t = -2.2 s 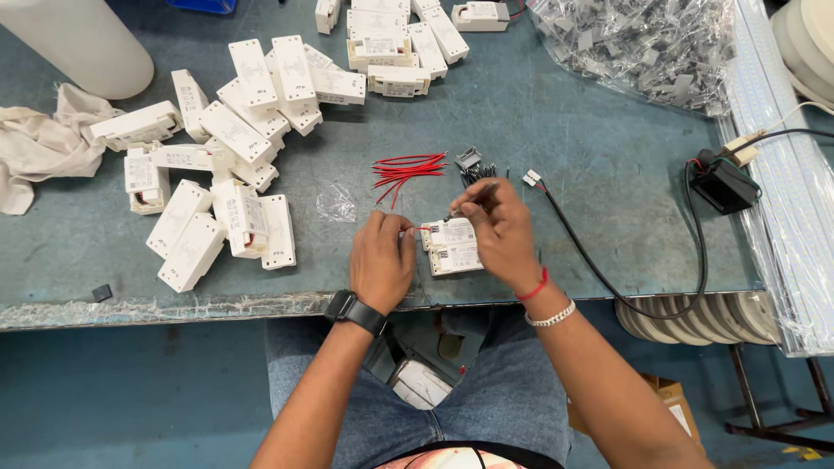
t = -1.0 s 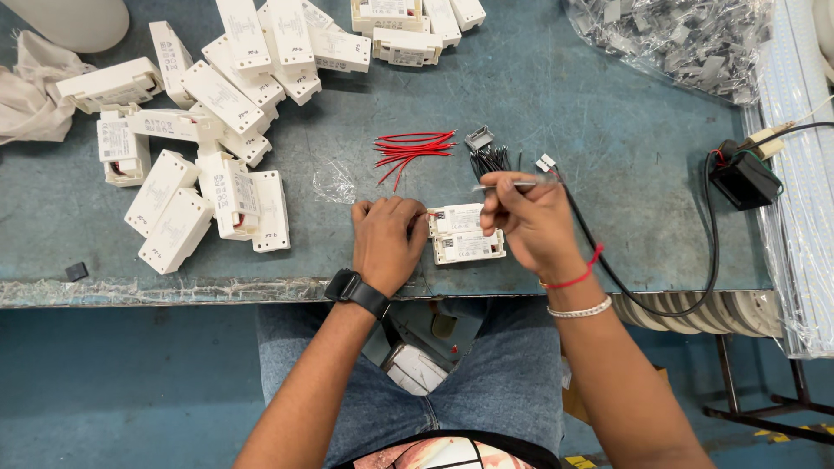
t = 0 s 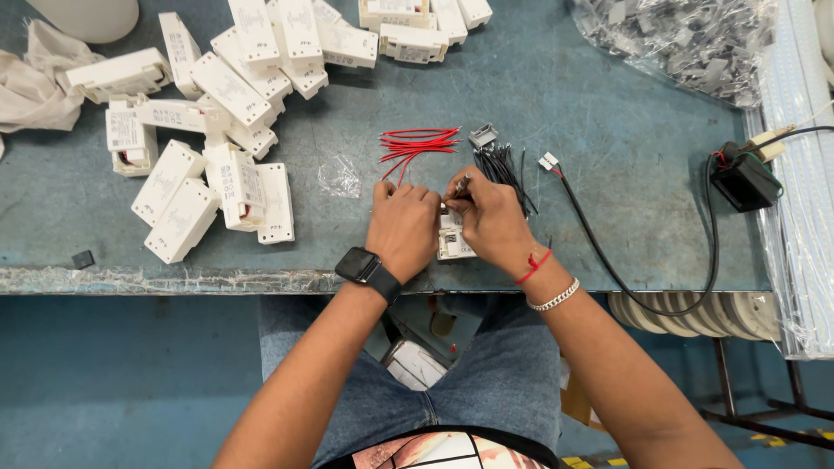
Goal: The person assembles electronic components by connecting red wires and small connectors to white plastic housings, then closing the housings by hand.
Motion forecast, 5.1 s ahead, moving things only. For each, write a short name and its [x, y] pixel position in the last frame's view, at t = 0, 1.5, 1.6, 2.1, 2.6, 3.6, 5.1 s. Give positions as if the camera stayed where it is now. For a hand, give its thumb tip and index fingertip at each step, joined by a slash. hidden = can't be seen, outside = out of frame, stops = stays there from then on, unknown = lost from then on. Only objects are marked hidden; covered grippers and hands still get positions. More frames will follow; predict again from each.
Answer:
thin metal tool: [459, 190] [520, 195] [500, 192] [479, 191] [468, 194] [469, 191] [552, 181]
left hand: [434, 213]/[433, 213] [430, 221]/[425, 220] [426, 219]/[420, 220] [423, 218]/[418, 218] [428, 214]/[426, 214] [438, 218]/[438, 216] [432, 210]/[426, 195]
right hand: [463, 200]/[456, 190] [499, 200]/[509, 188] [482, 199]/[490, 188] [466, 202]/[472, 192] [460, 205]/[461, 197] [465, 205]/[464, 195] [534, 184]/[536, 174]

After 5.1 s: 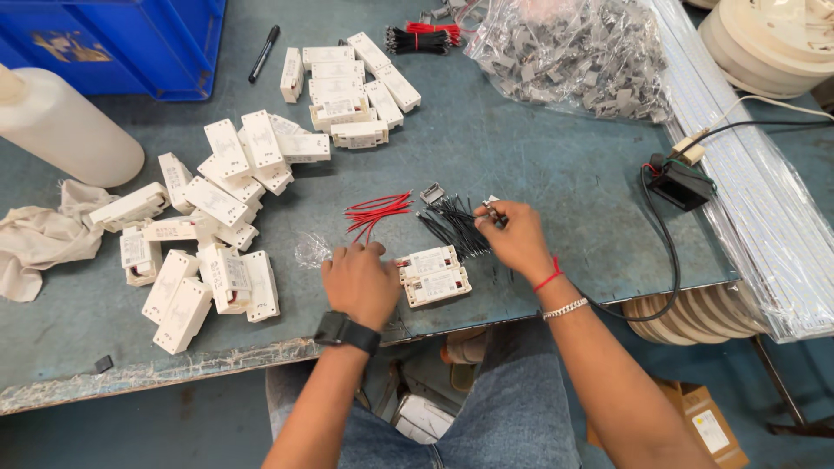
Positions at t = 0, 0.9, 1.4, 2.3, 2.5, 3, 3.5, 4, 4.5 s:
thin metal tool: [494, 215] [495, 211] [410, 250] [450, 251] [443, 255] [432, 261] [436, 258] [428, 270] [441, 258]
red and black wire pair: [397, 264] [369, 275] stops
red and black wire pair: hidden hidden hidden [384, 286] [392, 288] [400, 289] [401, 289] [411, 292] [414, 280]
left hand: [391, 263]/[383, 252] [374, 213]/[375, 207] [388, 238]/[402, 229] [385, 290]/[382, 287] [392, 290]/[389, 284] [401, 290]/[395, 284] [401, 290]/[397, 285] [407, 291]/[402, 288] [406, 281]/[402, 278]
right hand: [478, 221]/[479, 212] [474, 217]/[475, 220] [398, 252]/[397, 260] [439, 255]/[445, 250] [430, 260]/[434, 258] [432, 267]/[429, 263] [432, 265]/[431, 261] [431, 277]/[425, 272] [435, 268]/[437, 262]

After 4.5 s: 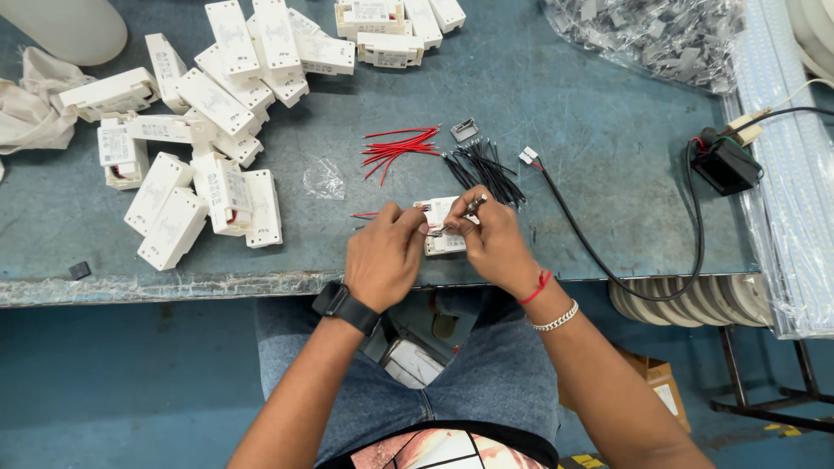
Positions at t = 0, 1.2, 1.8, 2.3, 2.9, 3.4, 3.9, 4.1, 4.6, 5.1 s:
thin metal tool: [469, 210] [459, 216] [464, 210] [454, 208] [590, 164] stops
gray plastic cover: [464, 130] [464, 130] [464, 130] [464, 130] [464, 130] [473, 124] [482, 119] [477, 157] [463, 194] [445, 241]
left hand: [424, 229]/[420, 224] [432, 228]/[424, 224] [429, 230]/[419, 228] [430, 233]/[423, 225] [424, 245]/[423, 239] [413, 239]/[414, 234] [419, 242]/[420, 238] [417, 241]/[417, 238] stops
right hand: [457, 219]/[461, 213] [455, 224]/[455, 217] [454, 219]/[458, 211] [451, 220]/[450, 212] [505, 118]/[526, 103] [457, 111]/[471, 111] [484, 102]/[486, 101] [491, 132]/[473, 140] [480, 208]/[470, 196] [447, 263]/[432, 226]

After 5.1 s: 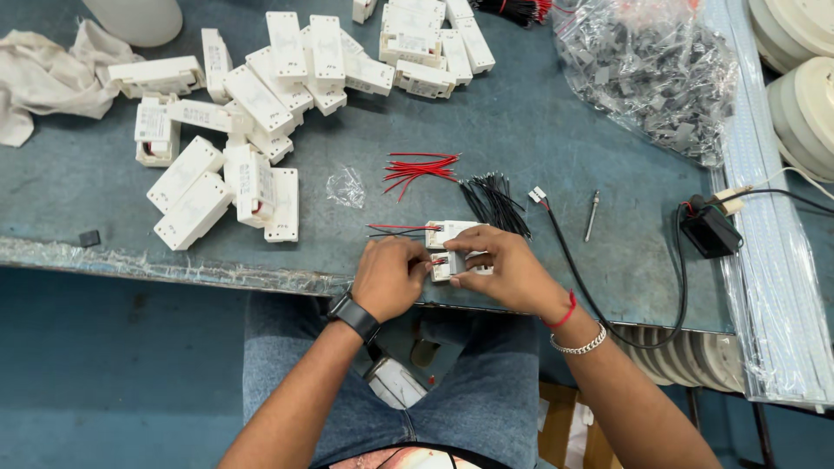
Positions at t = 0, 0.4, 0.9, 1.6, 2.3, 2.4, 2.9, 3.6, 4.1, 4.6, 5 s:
white plastic housing: [463, 266] [457, 273] [459, 273] [450, 274] [502, 352] [503, 360] [493, 366] [492, 340] [456, 293] [508, 46] [508, 46]
red and black wire pair: [434, 262] hidden hidden hidden [521, 365] [518, 372] [468, 344] [465, 300] [441, 210] [463, 96] [478, 19]
gray plastic cover: [457, 262] [439, 274] [438, 272] [439, 274] [490, 377] [493, 382] hidden hidden [458, 263] [494, 30] [494, 30]
left hand: [429, 265]/[427, 263] [422, 270]/[421, 271] [422, 270]/[421, 271] [423, 272]/[423, 272] [561, 417]/[498, 282] [569, 420]/[505, 296] [564, 392]/[514, 316] [568, 382]/[526, 297] [452, 252]/[458, 236] [398, 226]/[391, 207] [399, 229]/[392, 212]
right hand: [456, 283]/[446, 246] [443, 289]/[431, 259] [441, 290]/[432, 257] [439, 295]/[428, 258] [513, 381]/[488, 331] [514, 385]/[490, 339] [538, 387]/[483, 344] [509, 363]/[480, 318] [473, 308]/[462, 291] [549, 61]/[559, 48] [592, 42]/[594, 36]

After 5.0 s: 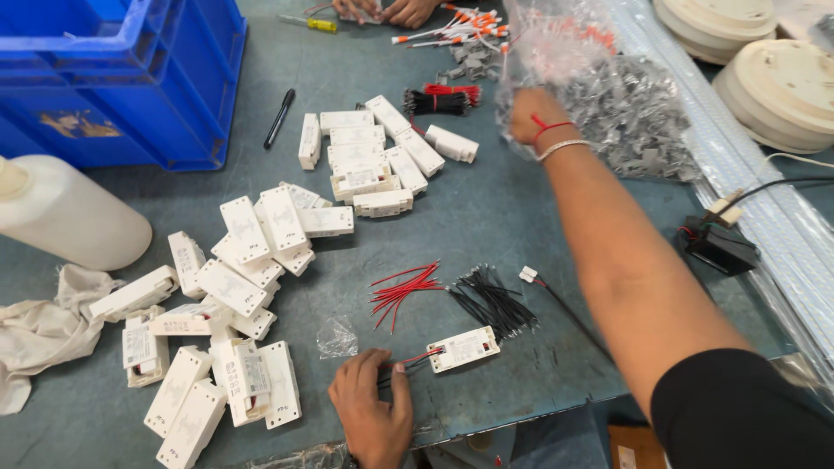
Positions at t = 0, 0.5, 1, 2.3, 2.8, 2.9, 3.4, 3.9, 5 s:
white plastic housing: [463, 349] [463, 349] [463, 349] [463, 349] [460, 350] [459, 359] [450, 387] [444, 390] outside
red and black wire pair: [410, 361] [411, 362] [414, 361] [418, 364] [431, 354] [432, 362] [431, 380] hidden [515, 440]
gray plastic cover: hidden hidden hidden [499, 274] [517, 378] [517, 374] [450, 396] [435, 404] hidden
left hand: [398, 370]/[386, 354] [401, 369]/[389, 355] [406, 369]/[403, 363] [412, 375]/[408, 373] [432, 358]/[425, 352] [431, 365]/[426, 360] [416, 385]/[421, 373] [419, 390]/[415, 374] outside/[452, 451]
right hand: [519, 117]/[519, 111] [522, 158]/[518, 123] [512, 171]/[507, 154] [497, 261]/[494, 261] [516, 393]/[505, 364] [519, 387]/[511, 356] [457, 417]/[438, 376] [446, 415]/[418, 389] outside

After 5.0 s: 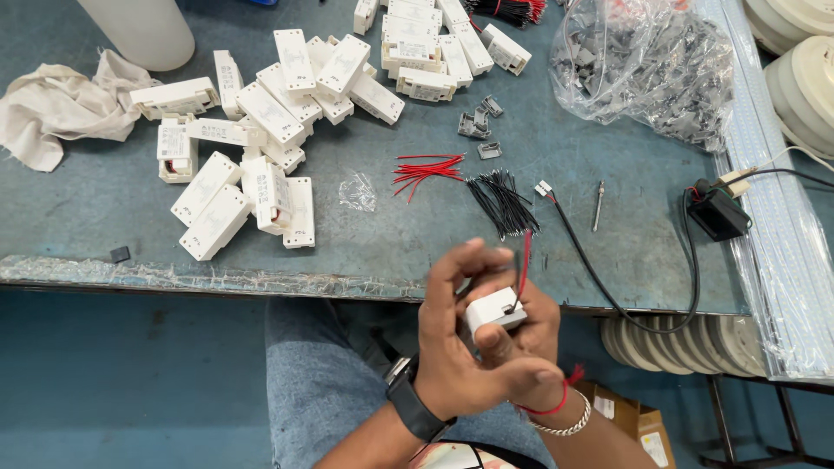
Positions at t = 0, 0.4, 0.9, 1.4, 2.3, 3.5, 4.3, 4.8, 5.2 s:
white plastic housing: [495, 314] [496, 328] [493, 319] [448, 285] [525, 45] stops
red and black wire pair: [524, 270] [510, 282] [501, 265] [430, 217] hidden hidden hidden hidden hidden
red and black wire pair: hidden hidden hidden hidden hidden hidden [441, 175] [386, 222] [398, 243]
left hand: [550, 386]/[475, 252] [563, 351]/[510, 277] [546, 342]/[512, 280] [423, 223]/[419, 207] [411, 235]/[398, 210] [440, 185]/[440, 159] [443, 190]/[450, 176] [396, 230]/[401, 223] [401, 256]/[402, 254]
right hand: [487, 335]/[473, 300] [555, 328]/[481, 294] [491, 346]/[474, 308] [456, 299]/[445, 293] [514, 93]/[517, 82] [507, 243]/[509, 233] [491, 208]/[494, 205] [449, 266]/[447, 234] [468, 275]/[462, 245]

